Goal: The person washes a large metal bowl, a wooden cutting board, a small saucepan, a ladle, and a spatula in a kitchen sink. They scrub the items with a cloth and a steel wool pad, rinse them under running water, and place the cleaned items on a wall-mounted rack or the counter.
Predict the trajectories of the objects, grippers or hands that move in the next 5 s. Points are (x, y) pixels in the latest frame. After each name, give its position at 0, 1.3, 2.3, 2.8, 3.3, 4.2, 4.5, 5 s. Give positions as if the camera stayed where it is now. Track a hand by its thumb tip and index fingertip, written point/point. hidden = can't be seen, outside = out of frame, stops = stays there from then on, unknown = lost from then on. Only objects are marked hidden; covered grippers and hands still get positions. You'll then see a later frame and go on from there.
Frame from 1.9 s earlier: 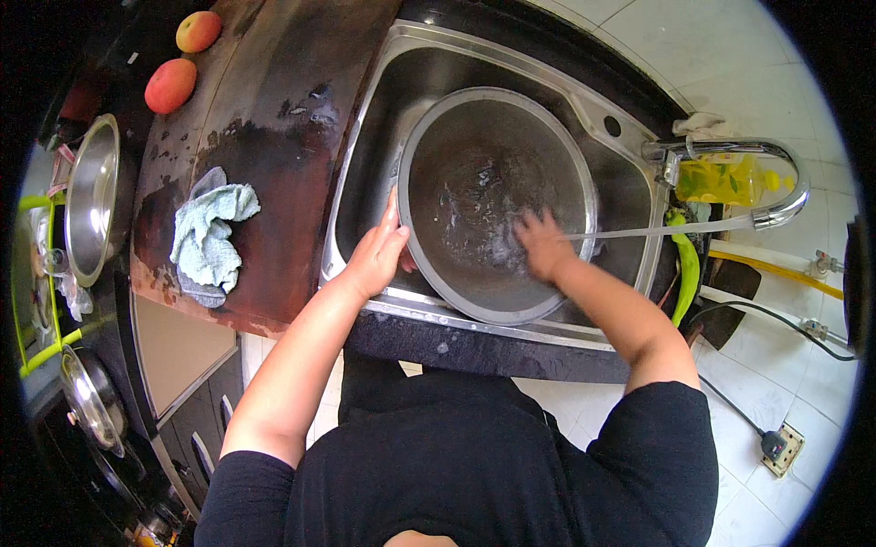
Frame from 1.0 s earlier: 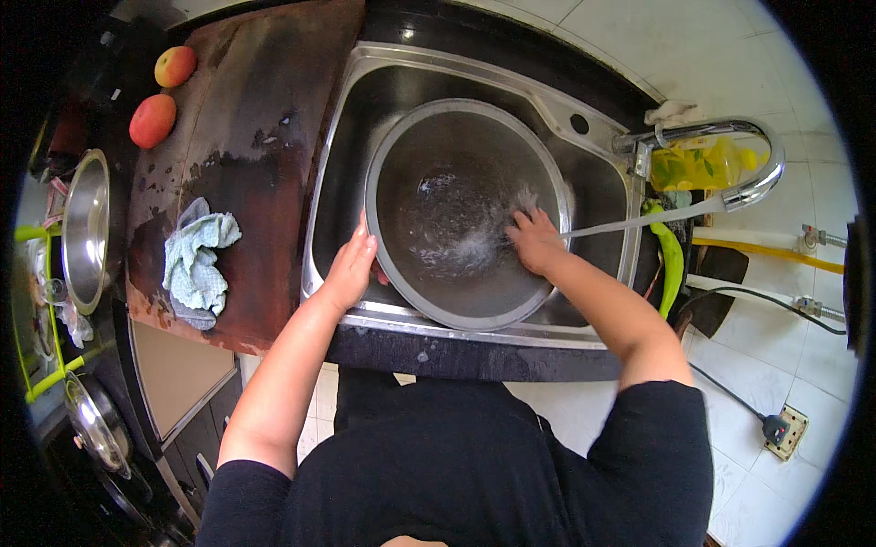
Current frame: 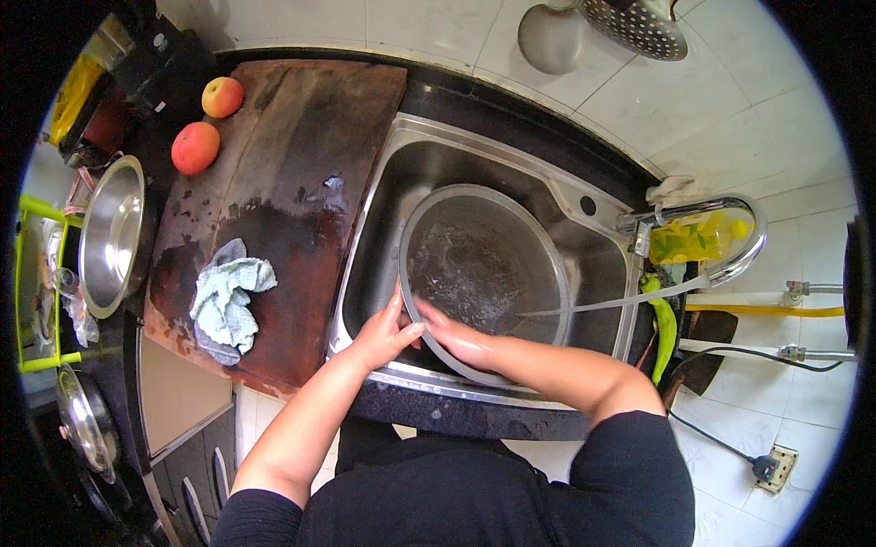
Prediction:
large grey metal basin: (485, 282) (489, 289) (493, 293) (485, 287) (508, 230) (470, 256) (477, 273) (444, 269)
left hand: (422, 327)/(400, 275) (428, 332)/(406, 277) (406, 310)/(400, 274) (410, 301)/(408, 270) (498, 322)/(558, 251) (388, 279)/(371, 225) (388, 288)/(376, 254) (258, 315)/(234, 284)
right hand: (428, 319)/(422, 299) (455, 330)/(454, 296) (489, 363)/(482, 356) (546, 294)/(544, 291) (489, 265)/(488, 266) (535, 282)/(535, 277) (555, 292)/(555, 289) (566, 329)/(566, 329)

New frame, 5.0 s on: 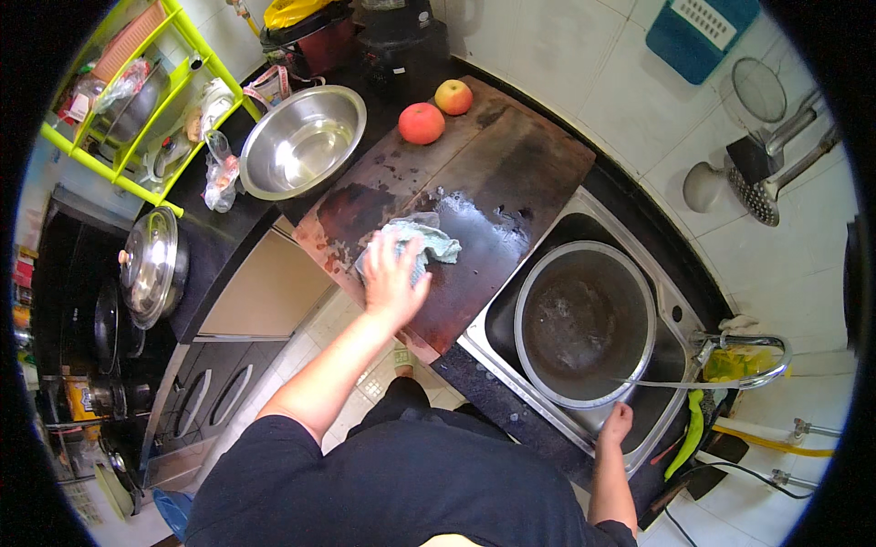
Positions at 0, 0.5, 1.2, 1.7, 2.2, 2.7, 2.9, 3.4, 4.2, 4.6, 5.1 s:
light blue dishcloth: (411, 246) (444, 257) (561, 164) (444, 295) (507, 153) (360, 212) (357, 272) (466, 334) (568, 448) (464, 353) (582, 293)
dark wooden cutting board: (445, 216) (445, 216) (445, 216) (445, 216) (445, 216) (445, 216) (445, 216) (445, 216) (445, 216) (446, 208) (456, 198)
left hand: (426, 277)/(424, 244) (424, 277)/(425, 259) (354, 243)/(351, 229) (357, 245)/(355, 231) (360, 245)/(355, 231) (341, 245)/(328, 219) (314, 280)/(307, 255) (380, 311)/(393, 323) (374, 286)/(390, 304) (368, 289)/(398, 305) (345, 284)/(378, 289)
right hand: (620, 402)/(619, 403) (442, 279)/(465, 244) (562, 177)/(554, 159) (454, 318)/(429, 300) (506, 151)/(502, 136) (342, 228)/(337, 214) (350, 293)/(338, 282) (452, 366)/(457, 340) (546, 451)/(565, 434) (429, 368)/(423, 351) (485, 210)/(485, 200)

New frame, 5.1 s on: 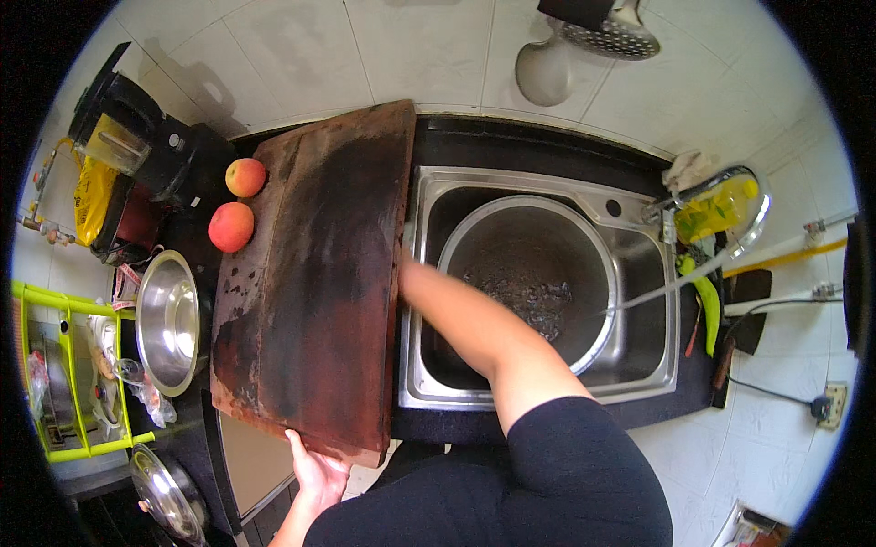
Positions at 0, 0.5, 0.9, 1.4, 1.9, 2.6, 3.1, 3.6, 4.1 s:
light blue dishcloth: (502, 265) (551, 150) (450, 160) (446, 169) (443, 178) (445, 380) (612, 375) (603, 319) (488, 283)
dark wooden cutting board: (315, 280) (324, 279) (318, 287) (318, 282) (313, 298) (317, 282) stops
left hand: (287, 429)/(318, 408) (298, 430)/(326, 411) (296, 426)/(328, 409) (297, 417)/(331, 402) (292, 423)/(332, 411) (298, 407)/(334, 404) (336, 423)/(350, 442) (470, 398)/(484, 405) (474, 326)/(482, 325)
right hand: (352, 264)/(348, 252) (553, 162)/(558, 158) (424, 181)/(423, 172) (401, 335)/(388, 319) (428, 199)/(429, 184) (429, 411)/(427, 399) (600, 398)/(604, 389) (621, 341)/(615, 319) (509, 323)/(498, 298)

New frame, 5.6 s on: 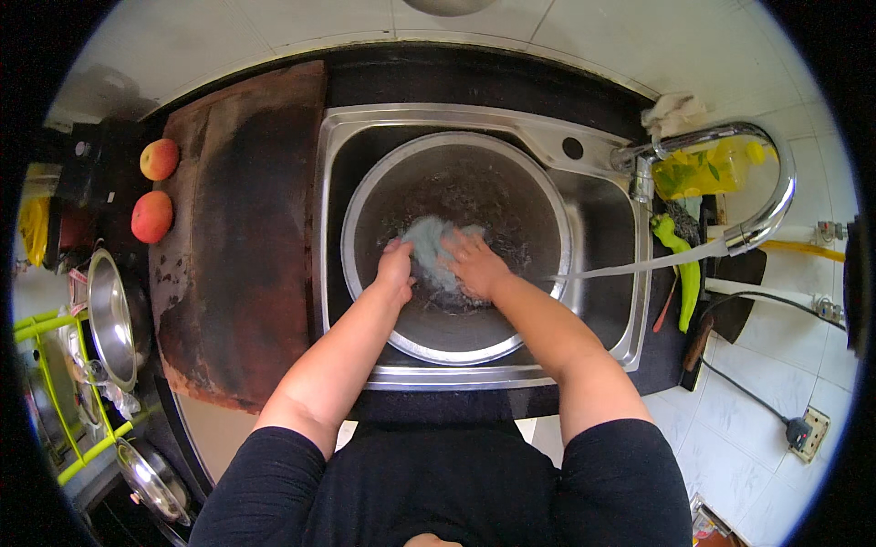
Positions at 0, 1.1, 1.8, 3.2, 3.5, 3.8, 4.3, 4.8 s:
light blue dishcloth: (438, 250) (428, 250) (460, 236) (476, 243) (451, 279) (487, 289) (273, 485) (184, 490)
left hand: (411, 239)/(408, 234) (411, 250)/(401, 244) (484, 259)/(466, 240) (496, 243)/(484, 255) (442, 243)/(450, 256) (422, 346)/(386, 306) (264, 488)/(252, 469) (205, 519)/(193, 504)
right hand: (466, 271)/(450, 249) (465, 265)/(453, 245) (493, 258)/(475, 256) (459, 290)/(462, 281) (451, 306)/(458, 288) (471, 314)/(482, 271) (276, 484)/(258, 462) (159, 471)/(157, 458)

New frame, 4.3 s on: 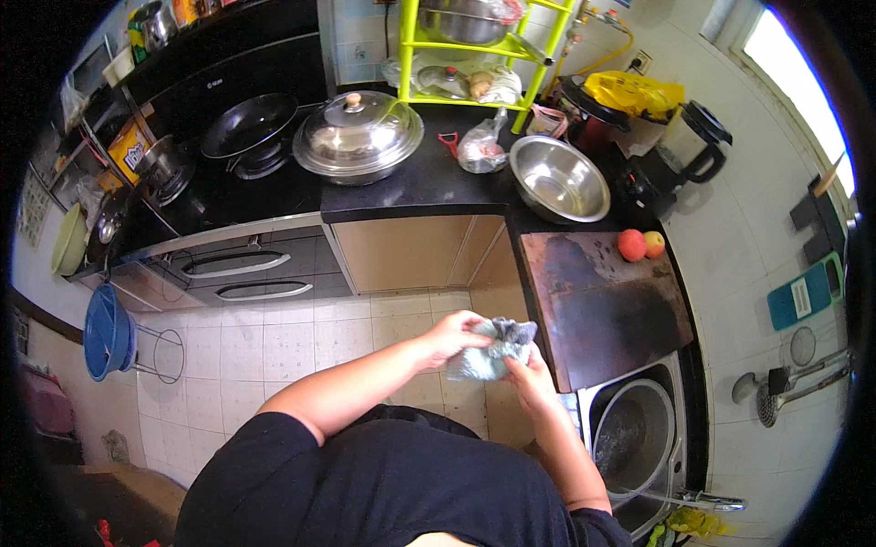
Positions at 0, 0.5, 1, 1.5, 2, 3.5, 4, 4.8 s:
light blue dishcloth: (490, 349) (434, 216) (418, 172) (418, 172) (418, 172) (442, 142) (443, 143) (423, 182)
clear plastic bag of scraps: (482, 146) (482, 146) (482, 146) (491, 133) (500, 124) (490, 122) stops
red vegetable peeler: (450, 144) (450, 144) (450, 144) (450, 144) (434, 150) (622, 291) stops
left hand: (486, 340)/(488, 323) (397, 231)/(399, 215) (404, 200)/(406, 201) (450, 165)/(449, 164) (451, 165)/(454, 164) (463, 138)/(455, 129) (467, 157)/(455, 147) (291, 259)/(293, 257)
right hand: (506, 356)/(510, 336) (456, 190)/(456, 188) (471, 156)/(483, 116) (508, 116)/(509, 111) (501, 130)/(510, 118) (572, 261)/(570, 262) (509, 230)/(509, 227) (427, 206)/(430, 185)

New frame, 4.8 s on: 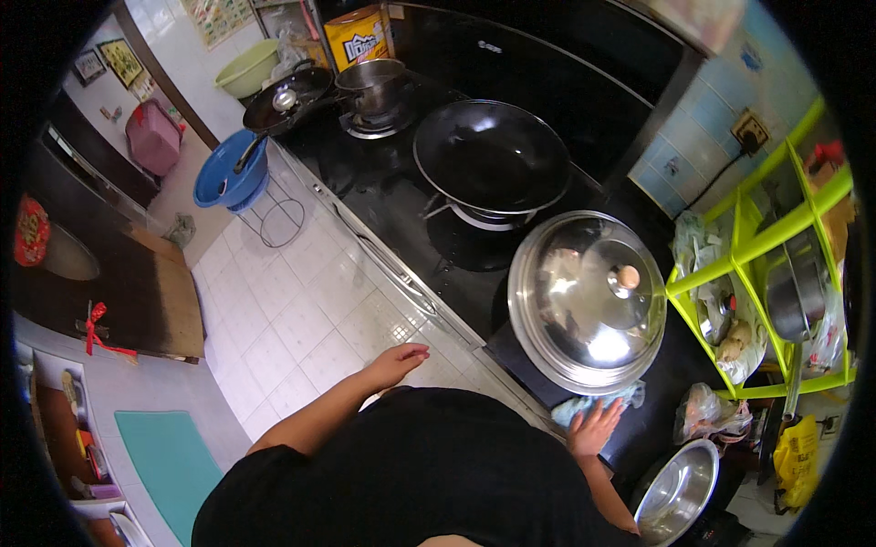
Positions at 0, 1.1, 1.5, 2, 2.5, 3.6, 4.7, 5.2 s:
light blue dishcloth: (597, 405) (385, 196) (386, 185) (323, 146) (323, 146) (323, 146) hidden hidden
worn black frying pan with long handle: (287, 100) (287, 100) (288, 102) (288, 102) (282, 105) (209, 329) outside outside
small steel saucepan: (372, 90) (372, 90) (372, 90) (372, 90) (374, 92) (247, 504) outside outside
steel ladle: (285, 100) (285, 100) (281, 99) (278, 98) (275, 98) (201, 316) outside outside
metal spatula with black handle: hidden (297, 101) (296, 99) (294, 100) (285, 108) (196, 364) outside outside
left hand: (422, 358)/(428, 349) (268, 214)/(278, 218) (244, 165)/(263, 168) (267, 147)/(278, 148) (250, 155)/(255, 154) (158, 285)/(161, 300) (478, 540)/outside (428, 536)/outside
right hand: (579, 413)/(602, 397) (382, 214)/(401, 193) (384, 212)/(398, 189) (338, 133)/(345, 135) (314, 152)/(316, 155) (189, 471)/(193, 475) outside outside

